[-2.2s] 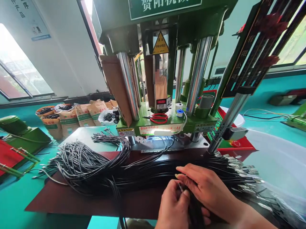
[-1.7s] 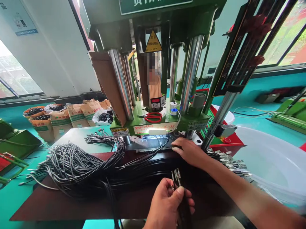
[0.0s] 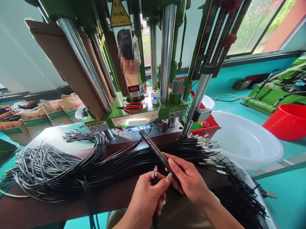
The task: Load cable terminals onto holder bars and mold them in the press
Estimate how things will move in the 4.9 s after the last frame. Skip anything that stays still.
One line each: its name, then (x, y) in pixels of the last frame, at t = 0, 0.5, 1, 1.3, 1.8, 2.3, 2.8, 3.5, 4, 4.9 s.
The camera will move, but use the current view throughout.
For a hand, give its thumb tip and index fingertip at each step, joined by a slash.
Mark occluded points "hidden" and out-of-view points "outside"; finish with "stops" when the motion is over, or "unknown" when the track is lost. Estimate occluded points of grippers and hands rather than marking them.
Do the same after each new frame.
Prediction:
metal holder bar: (160, 156) (162, 156) (162, 159) (162, 160) (170, 160) (167, 162) (165, 163) (167, 165) (167, 167) (170, 170)
bunch of black cables with terminals: (157, 194) (159, 196) (160, 196) (159, 197) (158, 195) (161, 196) (162, 197) (162, 195) (163, 196) (164, 199)
left hand: (171, 176)/(166, 184) (169, 178)/(167, 182) (172, 176)/(169, 180) (172, 176)/(169, 181) (163, 170)/(162, 170) (169, 174)/(164, 178) (170, 174)/(164, 180) (164, 171)/(162, 175) (164, 170)/(162, 177) (159, 170)/(158, 177)
right hand: (169, 161)/(161, 154) (172, 162)/(165, 154) (174, 165)/(165, 158) (173, 166)/(164, 159) (179, 167)/(171, 158) (178, 168)/(169, 160) (176, 172)/(167, 163) (178, 171)/(169, 164) (178, 172)/(168, 164) (179, 174)/(171, 165)

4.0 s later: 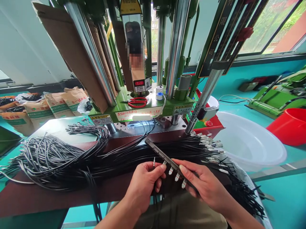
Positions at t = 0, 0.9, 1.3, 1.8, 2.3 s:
metal holder bar: (170, 162) (172, 165) (171, 167) (175, 167) (172, 168)
left hand: (167, 165)/(164, 172) (161, 165)/(160, 172) (161, 165)/(159, 173) (154, 179)/(153, 172) (155, 170)/(153, 170)

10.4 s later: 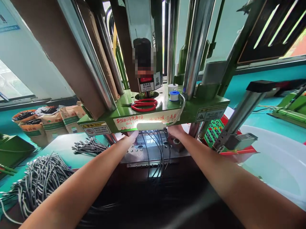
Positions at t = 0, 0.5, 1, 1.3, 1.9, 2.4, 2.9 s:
bunch of black cables with terminals: (158, 156) (158, 157) (157, 166) (156, 168) (158, 164) stops

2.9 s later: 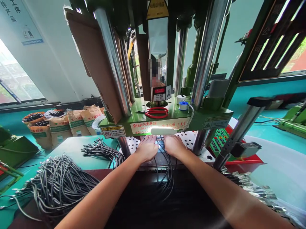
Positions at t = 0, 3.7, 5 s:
bunch of black cables with terminals: (165, 168) (146, 180) (146, 180)
left hand: (156, 144)/(156, 136) (143, 228)/(143, 204) (144, 190)/(150, 182)
right hand: (166, 142)/(163, 140) (212, 210)/(198, 194) (174, 184)/(169, 178)

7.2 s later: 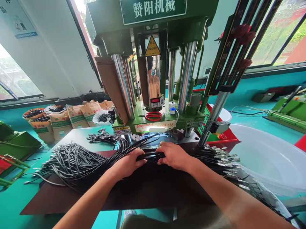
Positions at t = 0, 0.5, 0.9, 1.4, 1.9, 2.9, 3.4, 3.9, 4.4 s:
metal holder bar: (150, 149) (150, 149) (150, 149) (150, 149) (150, 149) (153, 147) (193, 151) (185, 159) (180, 159)
bunch of black cables with terminals: hidden hidden hidden hidden (199, 204) (182, 194) (178, 195) (183, 193) (181, 194)
left hand: (146, 161)/(145, 160) (143, 155)/(143, 157) (145, 154)/(140, 161) (145, 158)/(140, 165) (215, 192)/(212, 195) (187, 185)/(179, 181) (185, 183)/(180, 180) (194, 181)/(191, 184) (191, 181)/(189, 185)
right hand: (159, 163)/(158, 155) (166, 154)/(164, 152) (206, 155)/(201, 154) (220, 150)/(211, 147) (196, 179)/(179, 169) (167, 150)/(166, 145) (206, 162)/(195, 152) (193, 164)/(184, 159) (191, 169)/(182, 162)

